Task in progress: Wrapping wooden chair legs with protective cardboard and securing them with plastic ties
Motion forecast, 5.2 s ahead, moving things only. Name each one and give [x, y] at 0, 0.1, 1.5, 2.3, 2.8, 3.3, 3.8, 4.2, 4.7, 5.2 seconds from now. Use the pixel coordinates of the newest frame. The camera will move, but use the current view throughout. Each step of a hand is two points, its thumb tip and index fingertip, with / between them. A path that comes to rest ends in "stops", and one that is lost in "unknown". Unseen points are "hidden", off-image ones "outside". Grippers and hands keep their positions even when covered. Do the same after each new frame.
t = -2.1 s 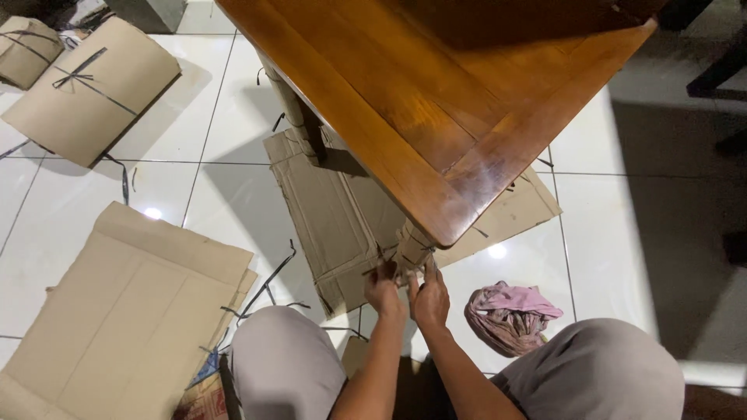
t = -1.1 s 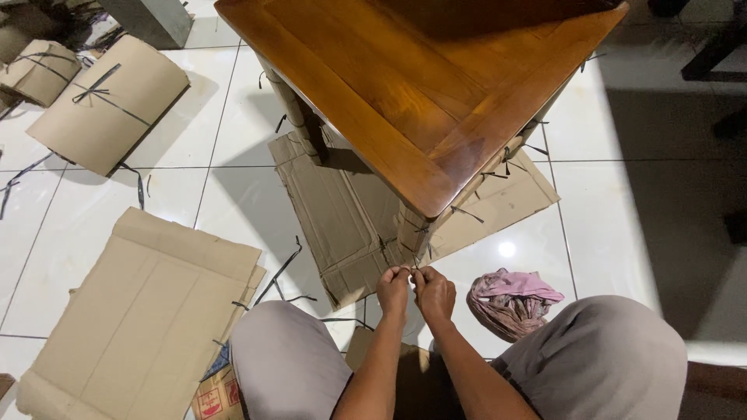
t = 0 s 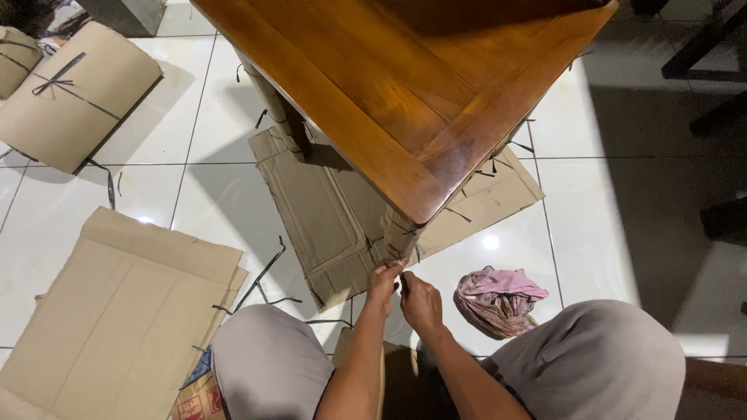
left hand: [404, 263]/[403, 265] [405, 264]/[403, 265] [395, 277]/[398, 270] [391, 269]/[400, 268] [390, 268]/[394, 268] [394, 268]/[394, 272] [396, 264]/[391, 267] [390, 260]/[373, 270] [391, 267]/[389, 268] [395, 267]/[399, 272]
right hand: [406, 286]/[404, 283] [405, 287]/[403, 284] [402, 265]/[409, 266] [411, 274]/[412, 271] [410, 271]/[405, 262] [408, 272]/[403, 270] [404, 270]/[402, 269] stops

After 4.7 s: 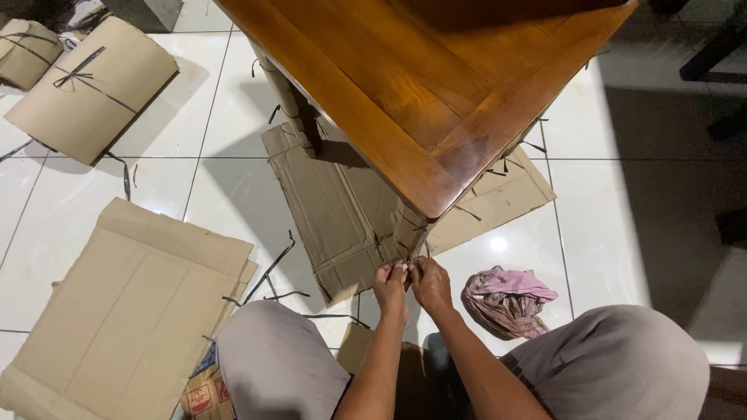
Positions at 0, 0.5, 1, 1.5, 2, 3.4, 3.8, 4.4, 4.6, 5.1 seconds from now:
left hand: [400, 264]/[398, 265] [403, 264]/[407, 270] [406, 267]/[411, 273] [387, 255]/[391, 267] [396, 261]/[394, 260] [384, 259]/[387, 260] [388, 253]/[387, 253] [396, 261]/[389, 256] [396, 262]/[386, 264] [390, 262]/[395, 266]

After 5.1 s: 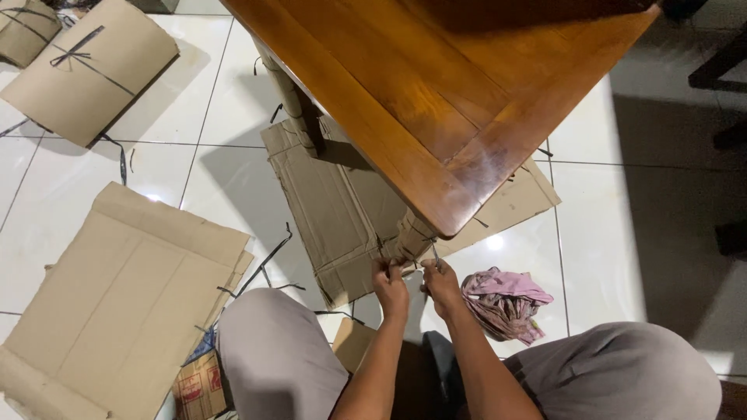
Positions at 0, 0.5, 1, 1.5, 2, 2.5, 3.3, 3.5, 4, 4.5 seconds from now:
left hand: [393, 262]/[397, 266] [406, 272]/[407, 270] [407, 271]/[411, 270] [403, 263]/[406, 265] [400, 266]/[397, 267] [399, 268]/[402, 274] [401, 282]/[405, 274] [403, 273]/[405, 270] [405, 266]/[403, 266] [407, 266]/[403, 263]
right hand: [426, 265]/[422, 266] [419, 270]/[419, 264] [417, 270]/[415, 261] [414, 266]/[414, 262] [411, 271]/[410, 268] [413, 269]/[414, 267] [408, 268]/[406, 266] [409, 265]/[406, 263] [413, 266]/[410, 265] [416, 269]/[412, 267]

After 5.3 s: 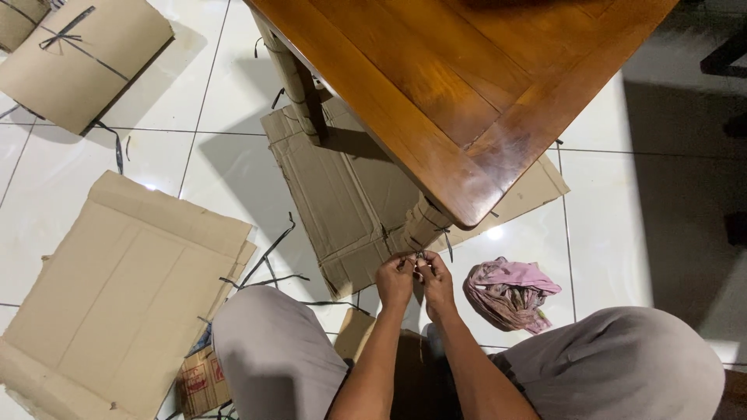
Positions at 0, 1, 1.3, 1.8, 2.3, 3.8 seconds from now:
left hand: [411, 259]/[413, 266] [413, 256]/[414, 258] [413, 254]/[413, 255] [414, 255]/[413, 254] [414, 254]/[412, 255] [407, 228]/[399, 222]
right hand: [418, 259]/[415, 256] [425, 262]/[427, 257] [428, 263]/[432, 258] [431, 270]/[432, 264] [431, 276]/[431, 270] [451, 256]/[449, 250]

